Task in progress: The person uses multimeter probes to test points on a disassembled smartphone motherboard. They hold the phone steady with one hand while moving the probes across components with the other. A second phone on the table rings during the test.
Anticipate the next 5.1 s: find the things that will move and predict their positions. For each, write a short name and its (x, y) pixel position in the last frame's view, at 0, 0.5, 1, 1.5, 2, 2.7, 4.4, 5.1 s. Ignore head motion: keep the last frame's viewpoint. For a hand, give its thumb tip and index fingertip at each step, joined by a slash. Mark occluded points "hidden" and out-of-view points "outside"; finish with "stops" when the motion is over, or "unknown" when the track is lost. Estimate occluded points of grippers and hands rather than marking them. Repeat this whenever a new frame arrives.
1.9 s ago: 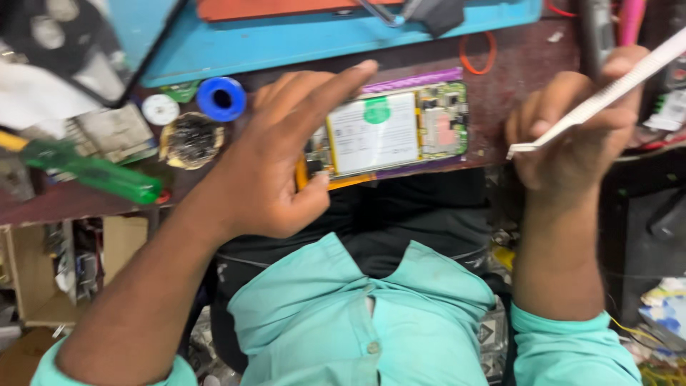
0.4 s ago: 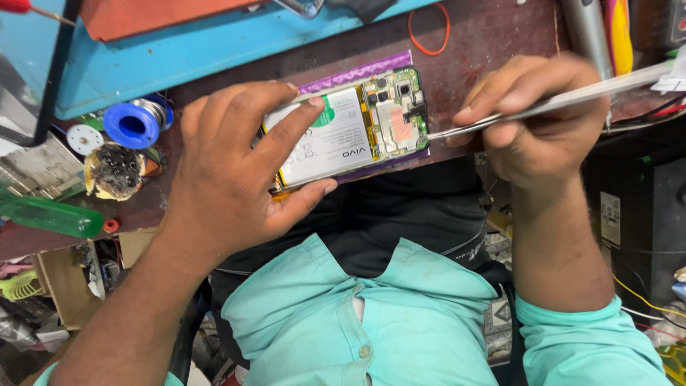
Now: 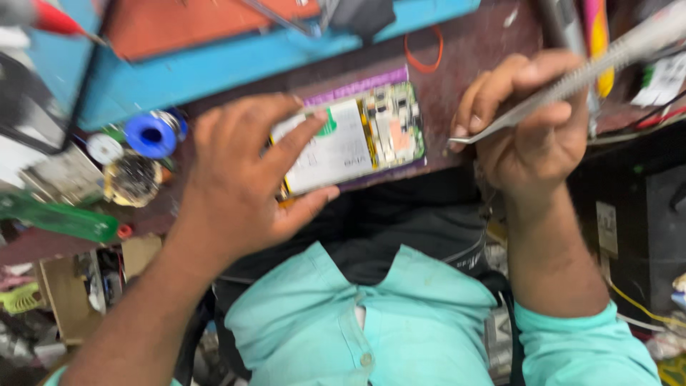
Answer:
metal tweezers: (568, 84) (512, 110) (496, 82) stops
red-tipped multimeter probe with red lead: hidden hidden hidden hidden (532, 204) (657, 248) (592, 259) (668, 254)
left hand: (328, 196)/(318, 122) (325, 195)/(317, 120) (322, 191)/(315, 120) (312, 191)/(300, 124) (486, 213)/(505, 183) (520, 203)/(511, 194) (400, 366)/(400, 328) outside
right hand: (554, 120)/(523, 84) (519, 147)/(531, 128) outside (494, 121)/(508, 104) (526, 189)/(521, 185) outside (542, 279)/(512, 274) (633, 220)/(659, 244)

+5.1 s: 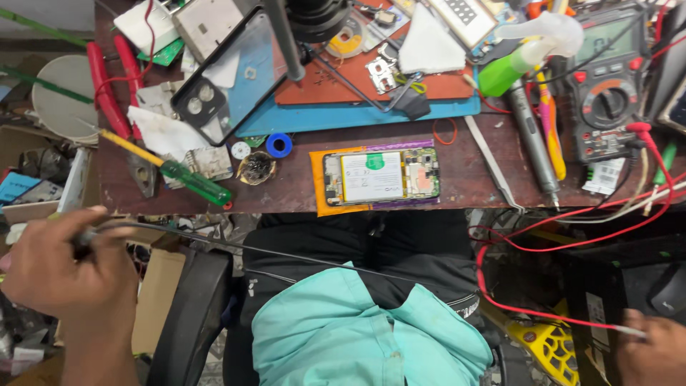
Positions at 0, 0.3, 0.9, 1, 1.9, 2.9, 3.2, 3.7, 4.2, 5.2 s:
red-tipped multimeter probe with red lead: (641, 335) (624, 305) (575, 220) (576, 226) (489, 230) (518, 230) (516, 227) (514, 228) (505, 233) (492, 225)
black-tipped multimeter probe with black lead: (84, 238) (126, 268) (259, 251) (281, 248) (363, 217) (362, 226) (362, 227) (362, 229) (360, 224) (360, 216)
left hand: (127, 223)/(98, 221) (83, 323)/(95, 219) (298, 226)/(290, 197) (322, 223)/(316, 197) (406, 207)/(402, 182) (404, 208)/(403, 191) (405, 209)/(404, 191) (405, 208)/(404, 191) (401, 207)/(402, 191) (384, 209)/(392, 193)
right hand: (608, 299)/(633, 325) (675, 269)/(646, 260) (561, 185)/(551, 178) (566, 176)/(555, 179) (440, 207)/(449, 201) (447, 201)/(468, 201) (447, 202)/(469, 201) (445, 204)/(467, 204) (444, 209)/(462, 205) (444, 209)/(455, 206)

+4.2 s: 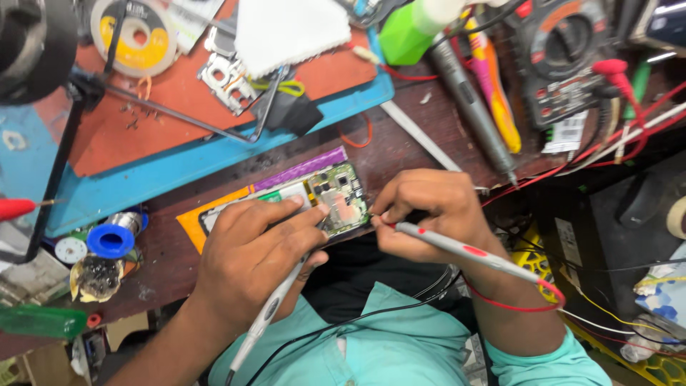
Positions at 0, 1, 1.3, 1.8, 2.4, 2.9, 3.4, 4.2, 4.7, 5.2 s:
red-tipped multimeter probe with red lead: (459, 249) (442, 234) (457, 235) (462, 235) (453, 239) (463, 215) (445, 217) (434, 217) (435, 210) (429, 210)
black-tipped multimeter probe with black lead: (270, 306) (276, 275) (274, 300) (278, 298) (271, 302) (276, 300) (280, 300) (280, 293) stops
left hand: (324, 252)/(317, 236) (308, 249)/(310, 231) (324, 252)/(317, 235) (326, 254)/(317, 237) (320, 252)/(316, 240) (321, 252)/(317, 233) (325, 255)/(319, 232) (323, 253)/(319, 229) stops
right hand: (381, 229)/(400, 222) (381, 230)/(392, 223) (388, 227)/(399, 219) (383, 223)/(402, 217) (382, 227)/(396, 221) (380, 203)/(396, 197) (367, 188)/(382, 185) (362, 188)/(378, 183) (363, 181)/(379, 181) (360, 179)/(373, 171)

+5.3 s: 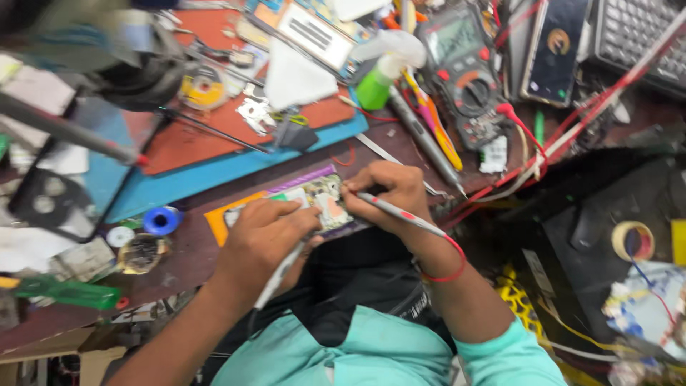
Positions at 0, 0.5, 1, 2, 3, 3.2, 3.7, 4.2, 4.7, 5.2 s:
red-tipped multimeter probe with red lead: (398, 212) (399, 211) (401, 196) (401, 206) stops
right hand: (345, 194)/(356, 190) (346, 194)/(357, 190) (351, 184)/(352, 172) (354, 190)/(361, 185) stops

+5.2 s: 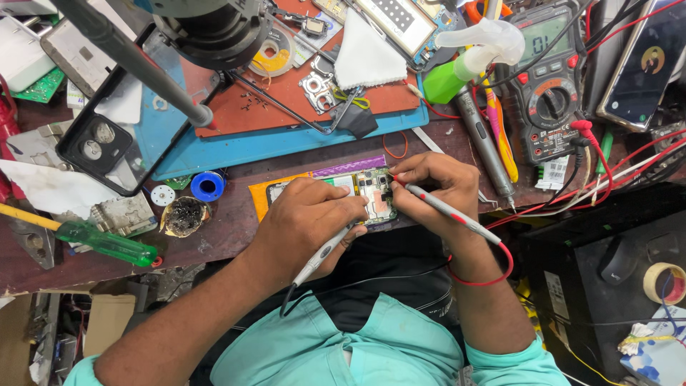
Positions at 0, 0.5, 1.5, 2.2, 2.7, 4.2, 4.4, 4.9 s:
red-tipped multimeter probe with red lead: (448, 210) (448, 211) (449, 212) (450, 213) (450, 212) (437, 213) (433, 212) (513, 240)
right hand: (398, 185)/(406, 183) (397, 185)/(406, 183) (397, 185)/(404, 182) (399, 184)/(408, 182) (397, 185)/(407, 183) (391, 189)/(400, 182) (388, 189)/(398, 182) (491, 162)/(471, 149)

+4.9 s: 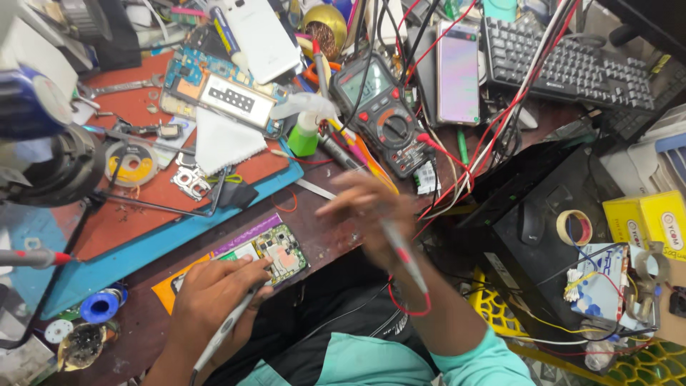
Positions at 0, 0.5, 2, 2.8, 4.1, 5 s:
red-tipped multimeter probe with red lead: (401, 250) (499, 68) (509, 117) (466, 105) (433, 294) (289, 229)
black-tipped multimeter probe with black lead: (227, 325) (230, 323) (229, 325) (238, 319) (242, 316) (248, 321)
smartphone with lit screen: (458, 74) (458, 74) (458, 74) (459, 68) (394, 173) (212, 183)
right hand: (358, 192)/(344, 185) (494, 27)/(493, 24) (501, 92)/(507, 87) (434, 100)/(491, 76) (374, 259)/(452, 231) (244, 216)/(271, 175)

